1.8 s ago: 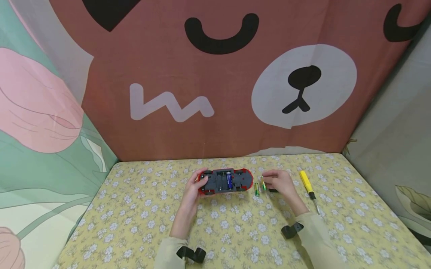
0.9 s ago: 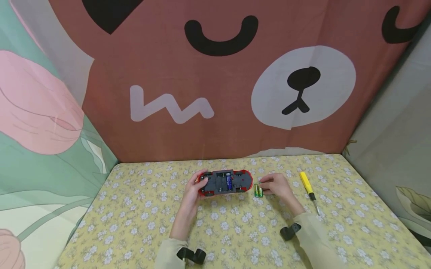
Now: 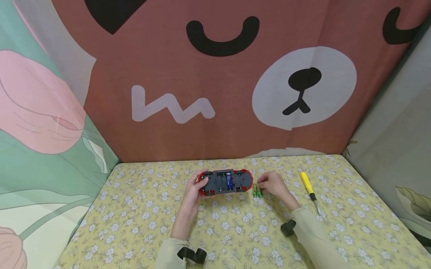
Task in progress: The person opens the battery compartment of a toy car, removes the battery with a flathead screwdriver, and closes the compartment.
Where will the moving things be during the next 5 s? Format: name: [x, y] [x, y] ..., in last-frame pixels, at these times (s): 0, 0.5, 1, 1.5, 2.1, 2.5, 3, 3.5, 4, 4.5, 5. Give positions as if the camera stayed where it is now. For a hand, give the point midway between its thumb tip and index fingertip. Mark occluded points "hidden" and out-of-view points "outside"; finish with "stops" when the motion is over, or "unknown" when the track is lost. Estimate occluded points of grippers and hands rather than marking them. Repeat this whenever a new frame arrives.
blue battery: [230, 181] [230, 181] [230, 181] [230, 181] [230, 181] [228, 182] [229, 183] [228, 183] [228, 184] [231, 176] [247, 168]
right hand: [259, 185] [264, 171] [256, 162] [243, 168] [230, 174] [230, 175] [231, 178] [231, 178] [228, 179] [231, 170] [248, 160]

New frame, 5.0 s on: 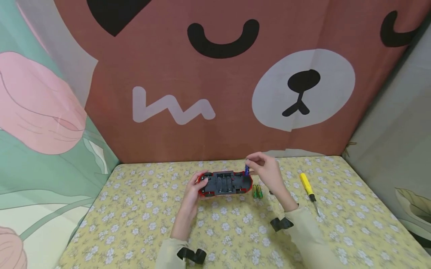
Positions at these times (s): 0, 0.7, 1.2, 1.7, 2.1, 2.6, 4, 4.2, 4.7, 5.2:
blue battery: [247, 169] [264, 172] [268, 180] [267, 187] [267, 190] [265, 192] stops
black battery cover: [276, 188] [276, 188] [276, 188] [276, 188] [276, 188] hidden [276, 187] [276, 187] [276, 186] [272, 176]
right hand: [248, 161] [265, 163] [269, 171] [266, 180] [265, 184] [264, 185] [281, 184] [281, 184] [281, 181] [277, 170]

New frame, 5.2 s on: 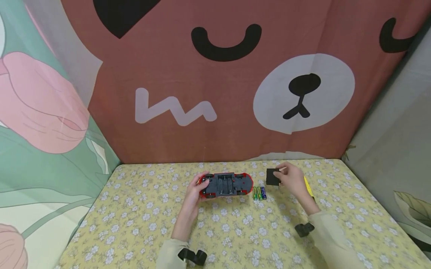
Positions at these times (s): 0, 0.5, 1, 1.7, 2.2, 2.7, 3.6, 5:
black battery cover: [273, 177] [261, 167] [251, 168] [232, 178] [228, 184] stops
right hand: [277, 172] [266, 162] [255, 162] [236, 170] [231, 175] [232, 176] [232, 176] [237, 168]

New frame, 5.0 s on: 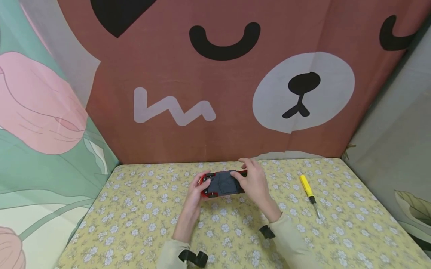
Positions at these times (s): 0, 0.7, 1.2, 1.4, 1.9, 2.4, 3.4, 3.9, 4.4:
left hand: [212, 176] [210, 174] [210, 174] [210, 173] [207, 172] [205, 172] [216, 175] [219, 175] [221, 182]
right hand: [236, 168] [236, 174] [236, 174] [236, 173] [238, 171] [241, 171] [239, 166] [232, 169] [230, 178]

